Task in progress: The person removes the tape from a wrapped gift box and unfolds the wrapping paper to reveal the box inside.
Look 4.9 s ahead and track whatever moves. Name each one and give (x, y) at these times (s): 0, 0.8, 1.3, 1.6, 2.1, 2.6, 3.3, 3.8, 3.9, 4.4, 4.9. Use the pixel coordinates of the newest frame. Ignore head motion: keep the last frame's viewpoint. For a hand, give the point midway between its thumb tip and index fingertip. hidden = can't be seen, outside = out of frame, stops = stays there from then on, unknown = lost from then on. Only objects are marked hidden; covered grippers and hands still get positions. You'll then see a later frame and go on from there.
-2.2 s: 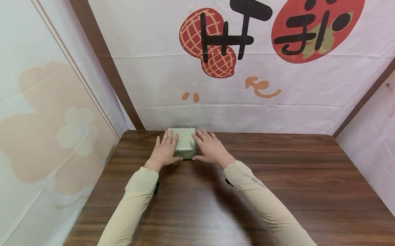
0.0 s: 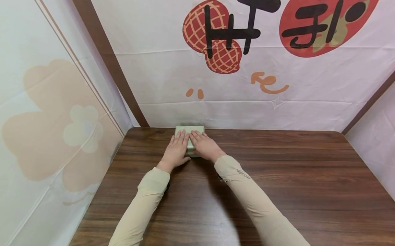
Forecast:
gift box wrapped in pale green paper: (189, 140) (205, 144) (218, 150) (219, 151) (222, 152) (225, 152) (227, 151) (227, 152) (228, 152) (229, 154) (229, 158)
left hand: (182, 146) (195, 152) (206, 157) (207, 156) (212, 156) (215, 152) (216, 151) (217, 150) stops
right hand: (183, 144) (198, 146) (212, 154) (214, 156) (218, 158) (222, 154) (222, 152) stops

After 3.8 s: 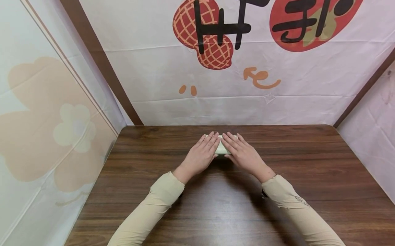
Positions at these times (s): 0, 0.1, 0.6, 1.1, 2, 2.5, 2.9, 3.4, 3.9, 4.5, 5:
gift box wrapped in pale green paper: (220, 148) (221, 148) (222, 150) (222, 154) (222, 163) (221, 160) (217, 158) (214, 158) (222, 158) (225, 155) (226, 154)
left hand: (210, 146) (211, 146) (212, 146) (213, 147) (213, 148) (211, 143) (204, 142) (199, 146) (207, 156) (210, 150) (211, 148)

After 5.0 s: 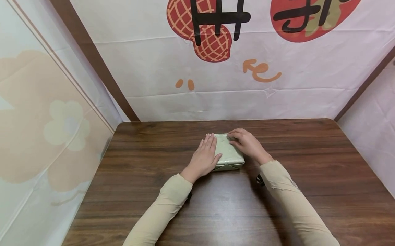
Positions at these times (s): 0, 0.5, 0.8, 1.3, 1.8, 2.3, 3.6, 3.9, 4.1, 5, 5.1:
right hand: (220, 140) (215, 139) (215, 139) (215, 135) (216, 132) (216, 130) (215, 126) (216, 126) (215, 128) (222, 143) (223, 143)

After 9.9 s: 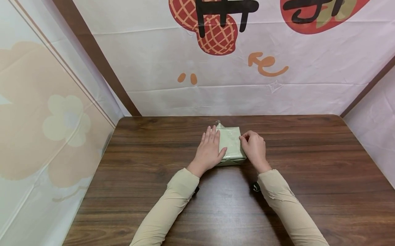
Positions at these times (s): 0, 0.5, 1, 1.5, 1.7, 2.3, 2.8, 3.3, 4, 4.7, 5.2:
right hand: (233, 137) (234, 137) (233, 137) (233, 137) (234, 137) (228, 139) (224, 140) (225, 139) (224, 139) (228, 136) (230, 136)

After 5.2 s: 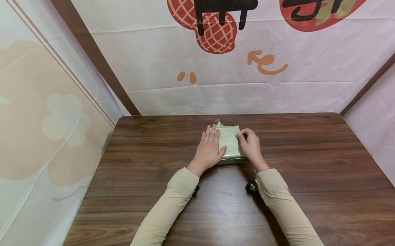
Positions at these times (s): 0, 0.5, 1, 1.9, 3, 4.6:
right hand: (230, 135) (232, 134) (235, 136) (230, 139) (219, 151) (224, 158)

